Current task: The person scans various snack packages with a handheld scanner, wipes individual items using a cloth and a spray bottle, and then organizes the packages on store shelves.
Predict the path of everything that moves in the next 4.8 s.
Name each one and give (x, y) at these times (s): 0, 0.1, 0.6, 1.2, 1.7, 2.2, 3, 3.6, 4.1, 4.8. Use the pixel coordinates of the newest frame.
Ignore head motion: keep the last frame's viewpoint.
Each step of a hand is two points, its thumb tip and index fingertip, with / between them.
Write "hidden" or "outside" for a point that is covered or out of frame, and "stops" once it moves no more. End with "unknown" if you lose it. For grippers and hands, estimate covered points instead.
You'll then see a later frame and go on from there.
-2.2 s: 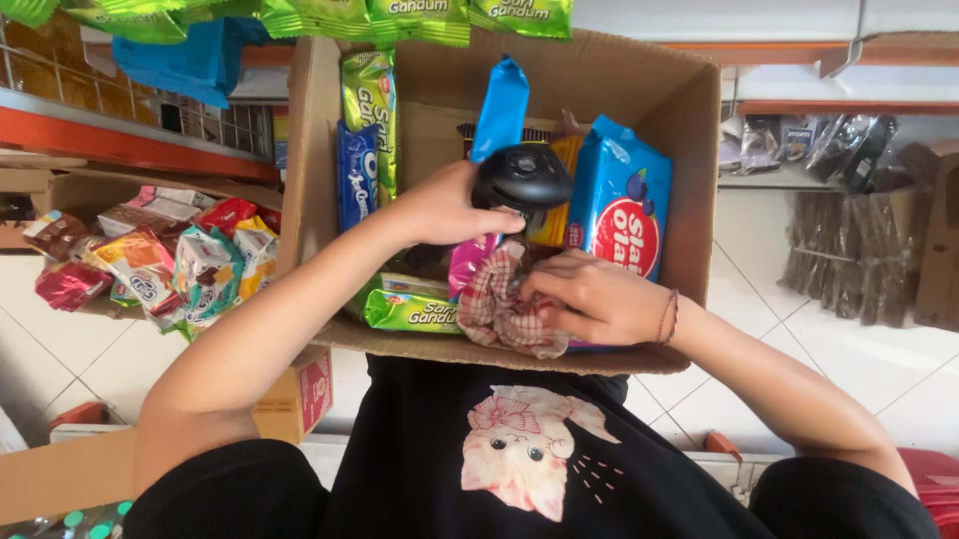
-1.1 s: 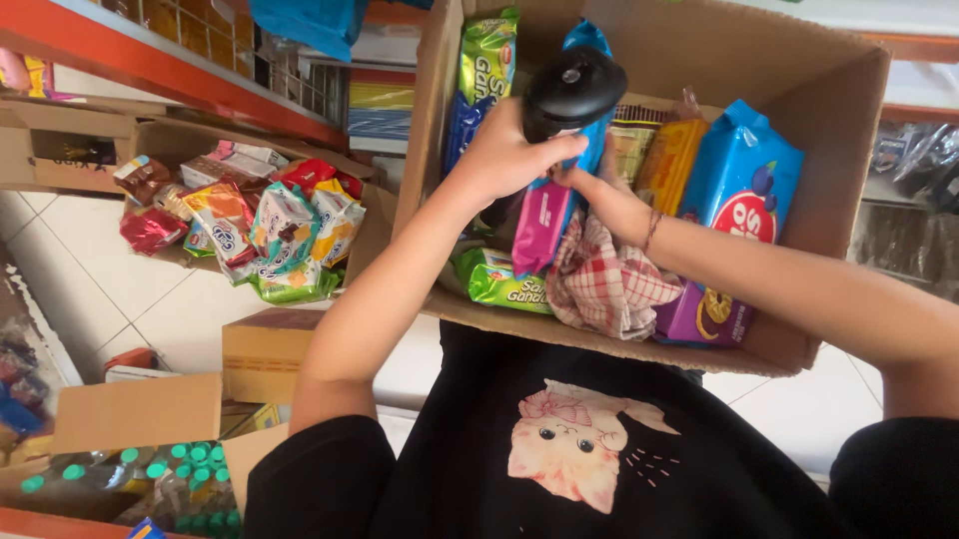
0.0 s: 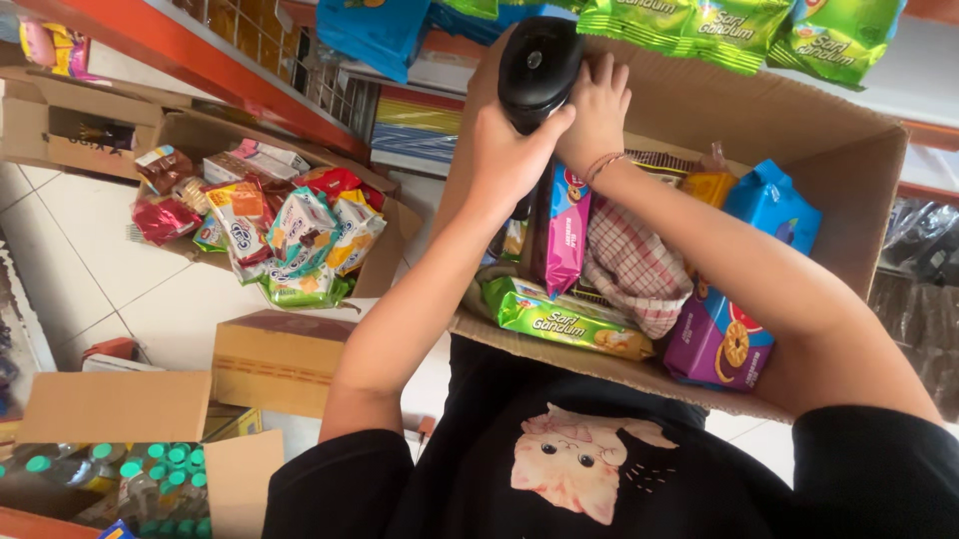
black handheld barcode scanner: (536, 72) (532, 69) (533, 65) (571, 93) (616, 161) (620, 207) (641, 186) (682, 247) (671, 227) (636, 199)
green Sari Gandum biscuit pack: hidden hidden hidden (630, 185) (700, 270) (727, 296) (778, 297) (808, 251) (787, 269) (710, 276)
blue and pink Slai O'lai pack: (566, 202) (563, 202) (662, 158) stops
left hand: (566, 111)/(521, 29) (563, 108)/(526, 31) (563, 109)/(515, 30) (602, 137)/(595, 128) (625, 203)/(619, 198) (619, 251)/(617, 237) (649, 248)/(650, 203) (681, 292)/(690, 249) (670, 283)/(672, 227) (642, 247)/(654, 225)
right hand: (550, 106)/(582, 60) (548, 106)/(576, 63) (557, 108)/(563, 102) (645, 200)/(683, 143) (772, 305)/(789, 292) (830, 336)/(842, 319) (817, 351)/(872, 321) (847, 349)/(902, 361) (797, 350)/(862, 371) (709, 409)/(739, 366)

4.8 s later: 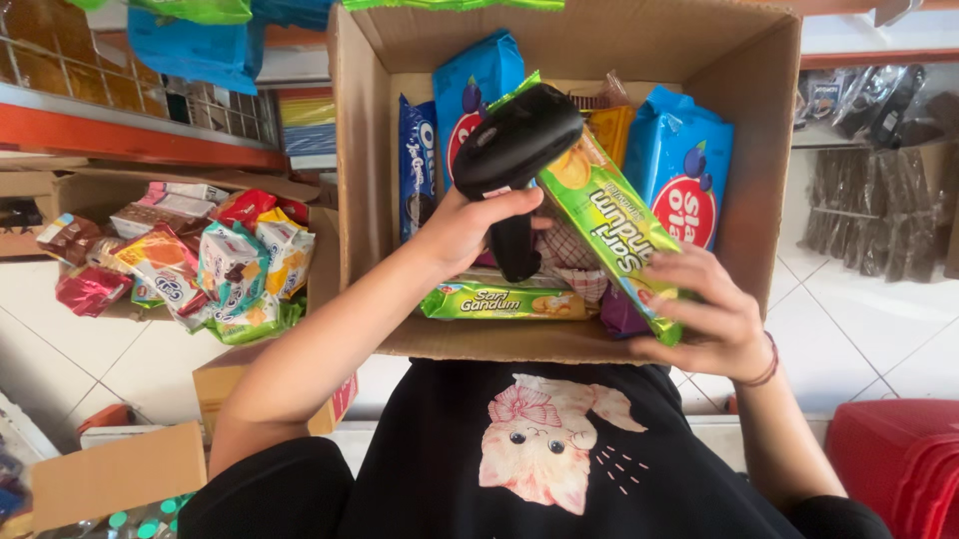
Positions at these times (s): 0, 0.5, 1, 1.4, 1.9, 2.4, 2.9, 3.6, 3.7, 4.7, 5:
black handheld barcode scanner: (515, 147) (505, 149) (512, 148) (539, 155) (528, 174) (527, 178) (520, 161) (496, 126) (494, 130) (512, 152) (511, 153)
green Sari Gandum biscuit pack: (605, 213) (596, 208) (785, 187) outside outside outside outside outside stops
green Sari Gandum biscuit pack: (506, 301) (506, 301) (506, 301) (506, 301) (506, 301) (506, 301) (506, 301) (506, 301) (506, 301) (485, 319) (499, 323)
red checkered cloth: (572, 258) (572, 258) (572, 258) (572, 258) (572, 258) (572, 258) (572, 258) (572, 258) (572, 258) (550, 238) (563, 241)
left hand: (533, 198)/(544, 170) (524, 204)/(532, 126) (533, 214)/(559, 153) (567, 220)/(558, 160) (561, 216)/(553, 158) (556, 217)/(545, 158) (548, 201)/(536, 143) (531, 168)/(510, 132) (529, 170)/(506, 131) (522, 198)/(507, 172) (522, 197)/(505, 172)
right hand: (633, 349)/(648, 300) (640, 324)/(639, 228) (812, 334)/(785, 261) (824, 151)/(795, 63) (658, 71)/outside (627, 10)/outside outside (541, 186)/(541, 133) (534, 189)/(538, 145) (507, 336)/(506, 283) (514, 339)/(495, 284)

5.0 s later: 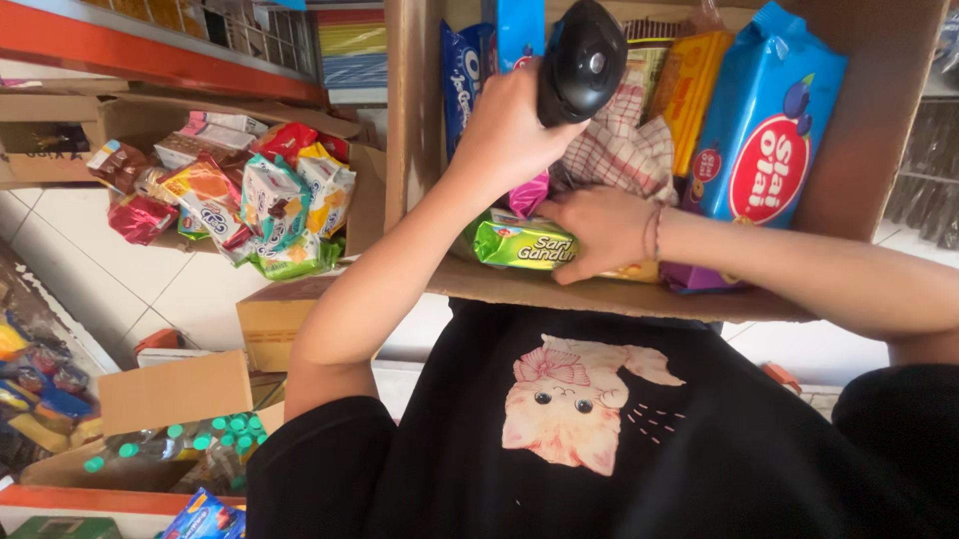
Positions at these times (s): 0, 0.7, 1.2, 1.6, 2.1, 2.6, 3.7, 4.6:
black handheld barcode scanner: (580, 64) (560, 17) (620, 122) (670, 243) (671, 244) (640, 122) (571, 90) (658, 254)
green Sari Gandum biscuit pack: (557, 249) (790, 134) (876, 100) (847, 110) (795, 106) (763, 118) (804, 142) outside
left hand: (588, 116)/(570, 87) (583, 77)/(560, 47) (634, 183)/(635, 104) (621, 291)/(667, 228) (623, 290)/(661, 234) (645, 199)/(664, 99) (584, 164)/(626, 39) (618, 289)/(698, 214)
right hand: (562, 275)/(545, 218) (822, 117)/(707, 96) (851, 99)/(747, 52) (827, 94)/(717, 76) (814, 68)/(710, 73) (756, 98)/(703, 56) (842, 78)/(744, 76) outside

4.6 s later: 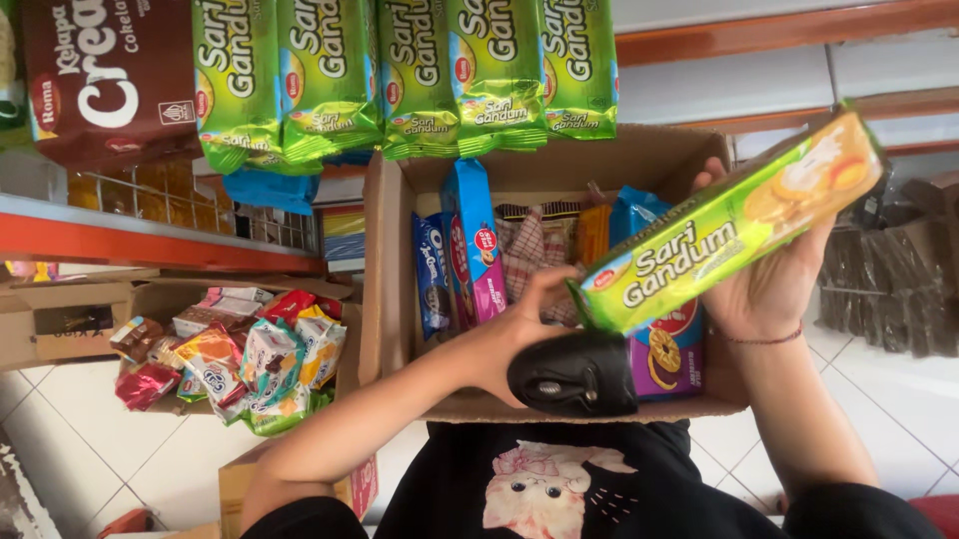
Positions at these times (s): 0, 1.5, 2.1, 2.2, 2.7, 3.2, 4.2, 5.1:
black handheld barcode scanner: (572, 374) (540, 285) (523, 235) (524, 232) (512, 223) (486, 254) (429, 208) (387, 210)
green Sari Gandum biscuit pack: (722, 225) (633, 33) (588, 0) outside (567, 8) (552, 106) stops
blue and pink Slai O'lai pack: (477, 244) (477, 244) (477, 244) (477, 244) (477, 244) (477, 244) (477, 244) (458, 236)
red checkered cloth: (532, 258) (532, 258) (532, 258) (532, 258) (532, 258) (538, 308) (527, 356) (541, 347)
left hand: (549, 407)/(593, 340) (547, 304)/(546, 219) (536, 284)/(528, 167) (538, 276)/(527, 164) (524, 257)/(506, 161) (493, 289)/(483, 234) (455, 235)/(450, 226) (422, 233)/(411, 225)
right hand: (847, 194)/(752, 168) (655, 166)/(671, 50) (625, 129)/(648, 33) (623, 127)/(647, 29) (605, 125)/(629, 29) (529, 286)/(528, 221) (536, 370)/(499, 357) (432, 315)/(414, 313)

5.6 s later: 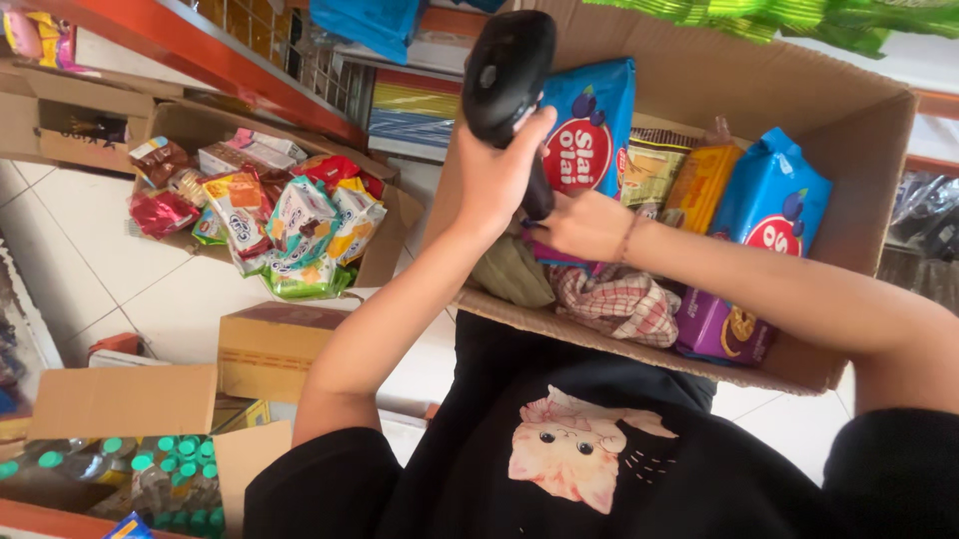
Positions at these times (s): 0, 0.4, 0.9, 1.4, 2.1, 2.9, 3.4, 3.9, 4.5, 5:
black handheld barcode scanner: (506, 81) (526, 97) (606, 152) (621, 168) (690, 251) (606, 153) (633, 157) (783, 159) outside outside
blue Oreo pack: hidden (599, 215) (674, 207) (710, 190) (705, 158) (681, 246) (754, 225) (943, 199) outside outside
left hand: (548, 117)/(534, 98) (555, 126)/(557, 118) (608, 201)/(612, 184) (620, 221)/(627, 165) (686, 305)/(694, 260) (628, 201)/(627, 169) (649, 208)/(665, 170) (796, 229)/(811, 162) outside outside
right hand: (550, 240)/(535, 231) (659, 236)/(632, 231) (737, 241)/(722, 238) (708, 208)/(760, 183) (729, 226)/(778, 196) (721, 294)/(738, 295) (782, 263)/(807, 289) outside outside outside

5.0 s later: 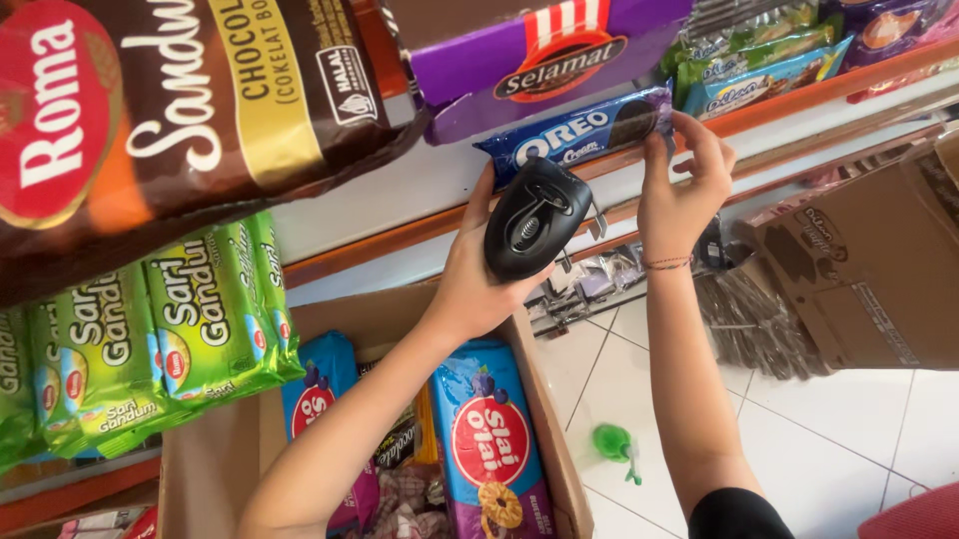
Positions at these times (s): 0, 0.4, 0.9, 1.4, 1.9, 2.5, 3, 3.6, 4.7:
black handheld barcode scanner: (535, 220) (541, 226) (479, 281) (350, 377) (347, 393) (288, 392) (277, 395) (278, 380) hidden
blue and purple Slai O'lai pack: (490, 446) (490, 446) (490, 446) (471, 416) (490, 409) (438, 425) (378, 424) (359, 448) (344, 452)
open cardboard box of snacks: (367, 442) (367, 442) (367, 442) (367, 442) (367, 442) (367, 442) (367, 442) (367, 442) (379, 424)
left hand: (551, 268)/(545, 203) (557, 268)/(541, 207) (500, 308)/(489, 265) (370, 402)/(357, 381) (363, 426)/(345, 395) (315, 422)/(293, 395) (297, 425)/(274, 402) (299, 401)/(278, 387) (260, 426)/(237, 423)
right hand: (649, 137)/(668, 118) (640, 139)/(676, 110) (633, 174)/(678, 141) (423, 373)/(445, 310) (441, 416)/(453, 322) (390, 415)/(374, 351) (336, 350)/(335, 338) (341, 462)/(338, 415) (498, 339)/(515, 326)

